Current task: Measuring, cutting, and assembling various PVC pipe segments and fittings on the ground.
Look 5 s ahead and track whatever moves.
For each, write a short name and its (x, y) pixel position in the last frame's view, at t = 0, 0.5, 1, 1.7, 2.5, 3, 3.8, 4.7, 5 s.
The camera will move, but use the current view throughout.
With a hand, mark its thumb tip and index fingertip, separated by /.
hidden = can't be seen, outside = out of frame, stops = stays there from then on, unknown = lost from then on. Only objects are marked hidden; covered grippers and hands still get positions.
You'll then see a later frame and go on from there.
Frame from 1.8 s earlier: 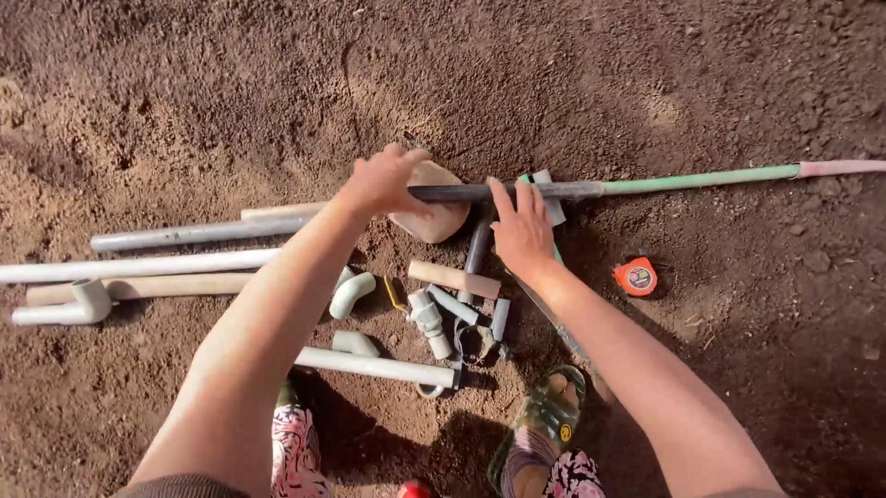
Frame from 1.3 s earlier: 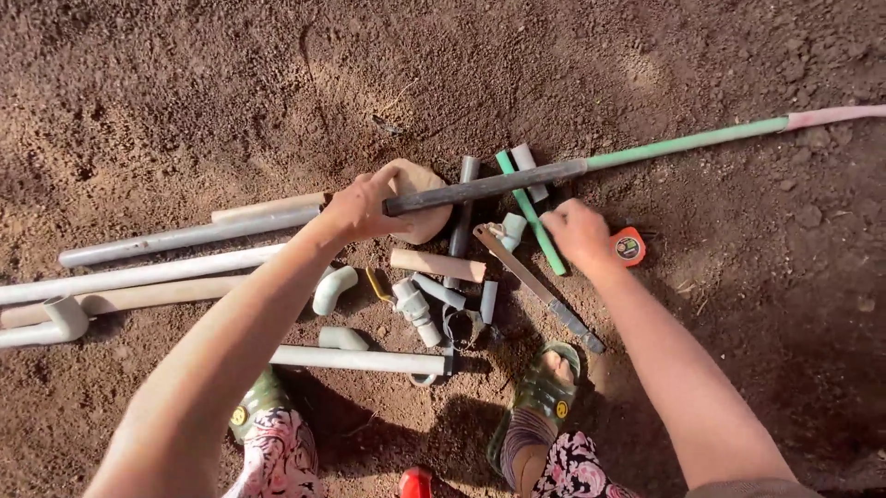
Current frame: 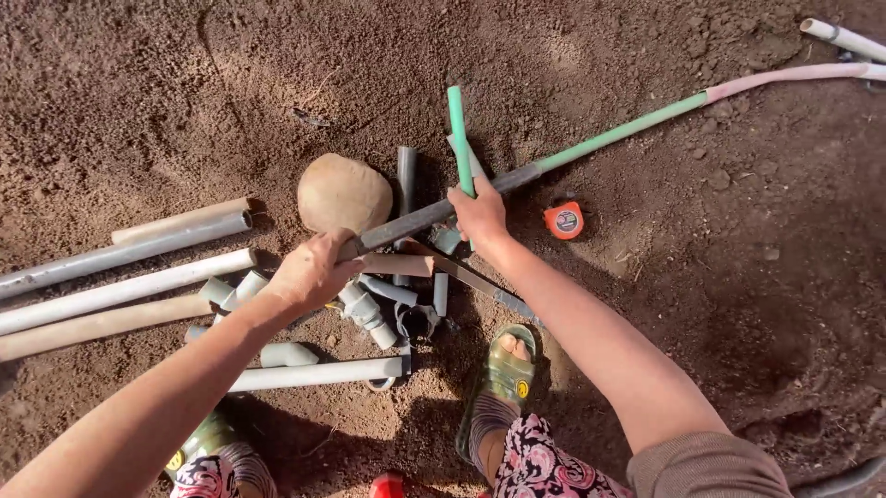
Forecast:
dark gray pipe joined to green hose: (450, 208) (475, 192) (479, 189) (474, 192) (474, 192) (474, 192) (473, 189) (485, 187) (479, 184)
short green pipe: (462, 155) (482, 151) (486, 151) (430, 181) (481, 204) (474, 243) (458, 236) stops
thin tan pipe: hidden (376, 241) (341, 257) (308, 267) (331, 264) (331, 260) (356, 240) (369, 242) (367, 246)
tan elbow fitting: (347, 249) (346, 256) (261, 288) (215, 293) (247, 288) (247, 286) (304, 259) (313, 319) (298, 311)
light gray PVC pipe: (307, 375) (307, 375) (307, 375) (307, 375) (307, 375) (307, 375) (307, 375) (307, 375) (277, 379)
left hand: (361, 266)/(354, 243) (357, 274)/(353, 250) (273, 303)/(279, 289) (230, 306)/(238, 285) (261, 302)/(268, 285) (263, 299)/(270, 283) (321, 274)/(319, 253) (329, 359)/(316, 329) (311, 387)/(302, 362)
right hand: (450, 188)/(459, 186) (485, 172)/(488, 173) (489, 172)/(494, 174) (460, 203)/(472, 203) (505, 235)/(519, 226) (491, 249)/(500, 220) (379, 258)/(362, 218) (402, 236)/(390, 222) (396, 245)/(388, 225)

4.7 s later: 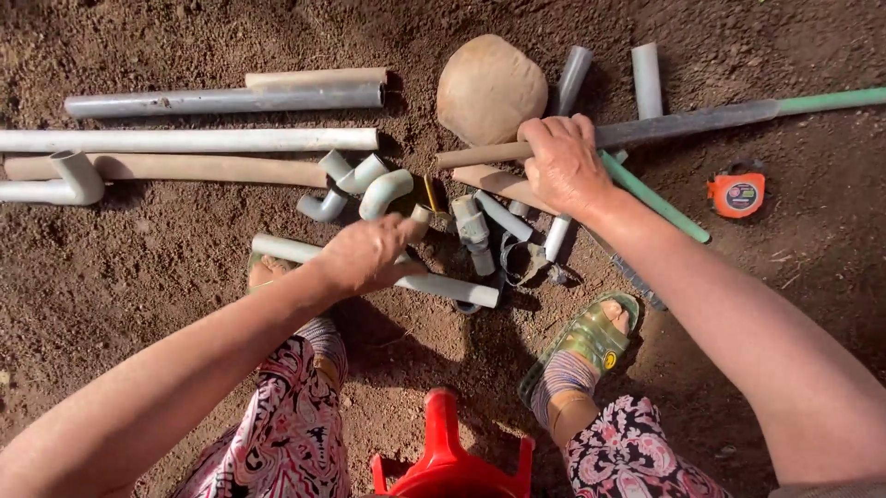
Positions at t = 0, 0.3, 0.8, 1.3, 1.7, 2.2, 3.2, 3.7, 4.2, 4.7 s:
dark gray pipe joined to green hose: (662, 129) (656, 123) (663, 122) (666, 123) (665, 124) (664, 122) (694, 89) (693, 81) (697, 77) (688, 79)
thin tan pipe: (491, 154) (488, 159) (489, 160) (490, 161) (502, 158) (525, 145) hidden hidden hidden hidden
tan elbow fitting: (414, 221) (404, 207) stops
light gray PVC pipe: (374, 271) (366, 272) (278, 219) (292, 214) (330, 202) (378, 174) (410, 94) (404, 90) (409, 101) (414, 98)
left hand: (417, 267)/(410, 232) (393, 288)/(388, 260) (313, 225)/(318, 196) (332, 227)/(335, 193) (367, 207)/(371, 181) (408, 186)/(412, 153) (456, 99)/(464, 75) (462, 101)/(489, 61) (477, 113)/(504, 57) (459, 165)/(483, 116)
right hand: (531, 159)/(523, 138) (521, 167)/(520, 141) (522, 164)/(518, 138) (523, 163)/(518, 145) (521, 165)/(518, 143) (581, 151)/(584, 121) (606, 109)/(609, 90) (616, 118)/(625, 70) (628, 110)/(624, 63) (615, 135)/(611, 111)

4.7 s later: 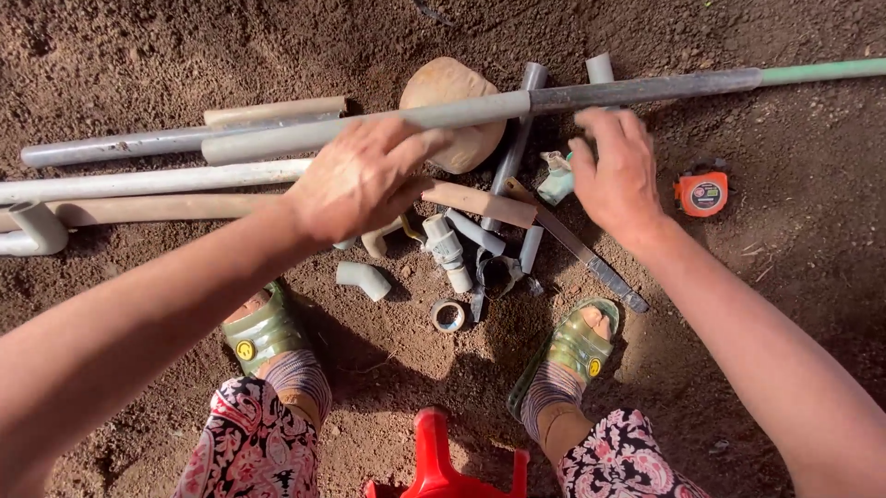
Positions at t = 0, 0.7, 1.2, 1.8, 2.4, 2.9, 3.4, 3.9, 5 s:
short pinkish-tan pipe: (478, 202) (450, 196) (429, 190) stops
black tape strip: (480, 275) (480, 275) (480, 275) (484, 274) (496, 216) (494, 187) (508, 189) (464, 199) (475, 226)
left hand: (424, 185)/(443, 136) (387, 267)/(389, 253) (403, 284)/(407, 268) (431, 282)/(435, 264) (472, 252)/(475, 239) (428, 223)/(433, 224) (415, 235)/(420, 227) (438, 237)/(447, 234) (460, 244)/(468, 231)
right hand: (579, 144)/(572, 121) (506, 217)/(497, 179) (503, 281)/(503, 285) (518, 293)/(518, 296) (513, 222)/(506, 217) (563, 164)/(558, 148) (606, 154)/(604, 139) (530, 191)/(516, 177) (499, 229)/(488, 224)

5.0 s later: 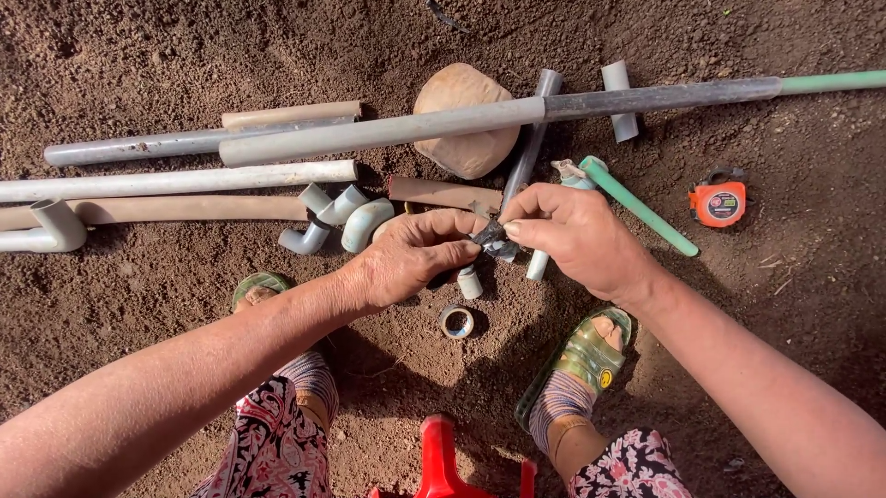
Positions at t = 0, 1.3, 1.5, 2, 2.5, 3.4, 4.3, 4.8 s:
black tape strip: (489, 231) (477, 250) (468, 257) (432, 263) (461, 258) (446, 249) (530, 184) (511, 177)
crumpled black tape scrap: (503, 250) (516, 260) (506, 260) (480, 269) (489, 257) (505, 247) (461, 251) (461, 251)
left hand: (473, 250)/(481, 236) (464, 261)/(456, 242) (456, 264)/(446, 250) (411, 271)/(419, 265) (457, 277)/(458, 251) (425, 266)/(427, 261) (514, 205)/(511, 190) (514, 193)/(509, 176)
right hand: (514, 236)/(502, 229) (507, 235)/(503, 238) (504, 240)/(498, 243) (485, 255)/(482, 253) (499, 239)/(495, 237) (520, 232)/(516, 227) (558, 165)/(555, 158) (534, 190)/(524, 179)

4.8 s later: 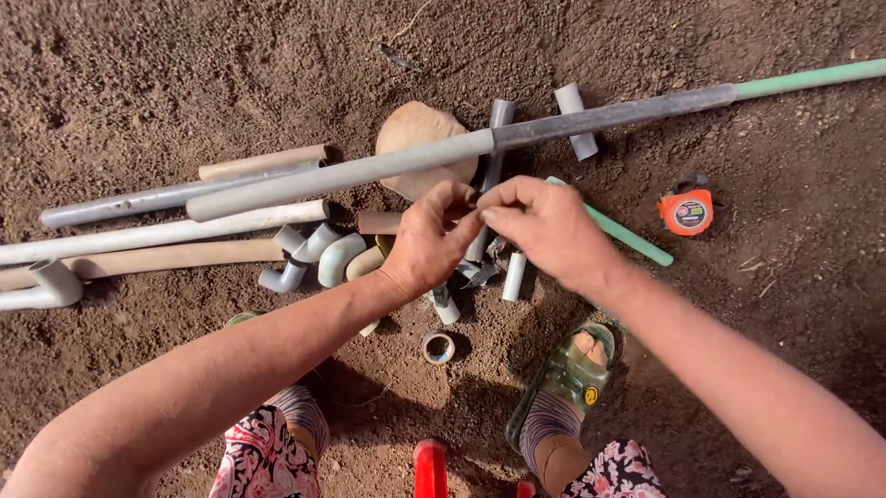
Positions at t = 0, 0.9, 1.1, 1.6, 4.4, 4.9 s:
dark gray pipe joined to green hose: (615, 115) (612, 124) (609, 135) (600, 146) (614, 162) (607, 163)
light gray PVC pipe: (342, 174) (336, 162) (310, 133) (220, 102) (220, 168) (222, 163)
black tape strip: (475, 203) (353, 159) (344, 141) (281, 137) hidden (436, 249)
left hand: (480, 217)/(475, 202) (365, 158)/(363, 164) (347, 136)/(344, 143) (262, 133)/(253, 131) (421, 158)/(446, 134) (448, 220)/(449, 233)
right hand: (492, 215)/(484, 204) (505, 160)/(507, 128) (495, 155)/(493, 126) (471, 154)/(443, 113) (477, 183)/(462, 126) (464, 172)/(457, 132)

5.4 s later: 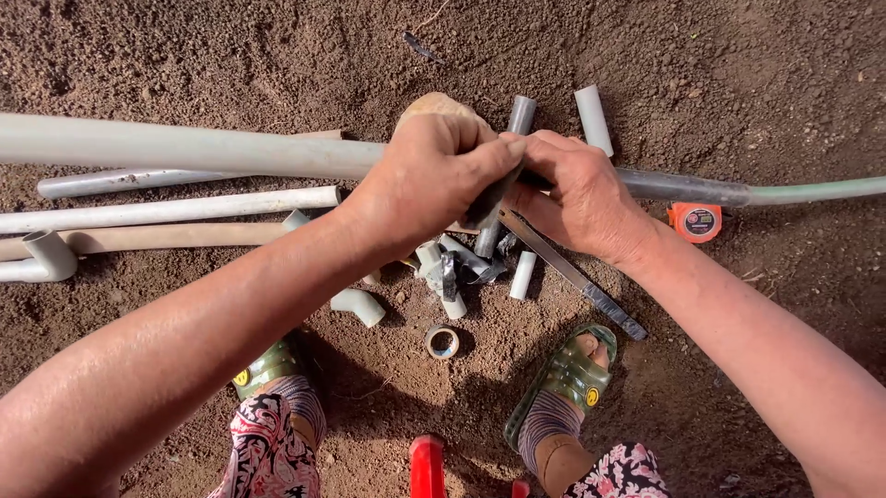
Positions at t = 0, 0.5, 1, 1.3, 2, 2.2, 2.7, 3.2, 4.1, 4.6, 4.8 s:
light gray PVC pipe: (249, 152) (264, 132) (240, 138) (245, 137) (251, 141) (243, 124) (249, 121) (242, 116) (253, 119) (258, 144) (260, 143)
black tape strip: (493, 191) (516, 121) (489, 165) (491, 169) (492, 173) (490, 169) (497, 166) (491, 164) (495, 162) (503, 166) (498, 177)
left hand: (512, 150)/(505, 184) (511, 135)/(503, 121) (463, 160)/(454, 106) (473, 149)/(475, 151) (486, 220)/(487, 213) (484, 215)/(485, 208) (496, 207)/(496, 212) (500, 201)/(490, 215) (487, 172)/(474, 201) (489, 177)/(474, 187) (488, 184)/(477, 184)
right hand: (494, 187)/(489, 164) (493, 195)/(485, 165) (492, 196)/(497, 154) (487, 192)/(491, 152) (490, 180)/(491, 153) (489, 183)/(492, 148) (520, 201)/(486, 127) (502, 200)/(492, 179) (502, 158)/(504, 157) (499, 159)/(501, 166) (502, 162)/(514, 153)

